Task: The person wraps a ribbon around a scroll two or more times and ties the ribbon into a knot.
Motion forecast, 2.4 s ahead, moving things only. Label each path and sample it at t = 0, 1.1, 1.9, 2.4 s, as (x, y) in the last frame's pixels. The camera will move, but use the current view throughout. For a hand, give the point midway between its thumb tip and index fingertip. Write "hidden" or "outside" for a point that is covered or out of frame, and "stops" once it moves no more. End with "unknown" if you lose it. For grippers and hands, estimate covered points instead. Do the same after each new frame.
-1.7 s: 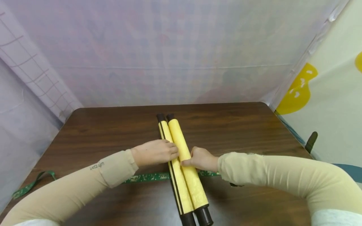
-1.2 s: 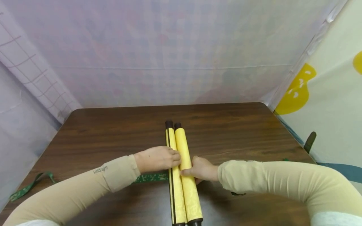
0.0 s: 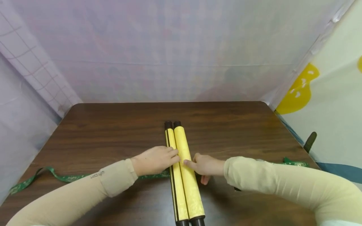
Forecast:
green ribbon with gold pattern: (164, 175) (198, 171) (203, 163) (200, 153)
left hand: (171, 160) (154, 170) (175, 156) (196, 159)
right hand: (188, 164) (207, 170) (201, 150) (186, 139)

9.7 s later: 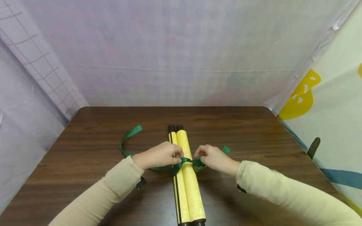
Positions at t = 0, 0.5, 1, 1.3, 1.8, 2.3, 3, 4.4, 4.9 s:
green ribbon with gold pattern: (184, 161) (184, 160) (184, 161) (184, 162) (182, 161) (183, 165) (184, 168) stops
left hand: (181, 161) (179, 161) (178, 159) (179, 159) (179, 158) (169, 161) (163, 167) (175, 147) (180, 143)
right hand: (197, 158) (218, 147) (236, 140) (219, 148) (193, 170) (210, 160) (219, 165) (206, 147) (200, 142)

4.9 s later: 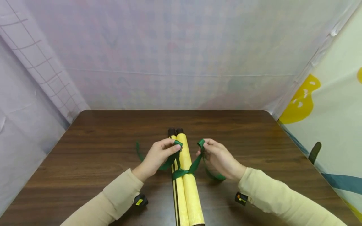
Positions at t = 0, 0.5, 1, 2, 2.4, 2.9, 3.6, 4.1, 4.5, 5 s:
left hand: (180, 146) (183, 144) (188, 148) (186, 148) (181, 147) (183, 153) (185, 156) (182, 152) (183, 153) (183, 156)
right hand: (200, 145) (196, 142) (194, 141) (184, 150) (187, 148) (189, 147) (188, 148) (182, 153) (184, 161) (187, 171)

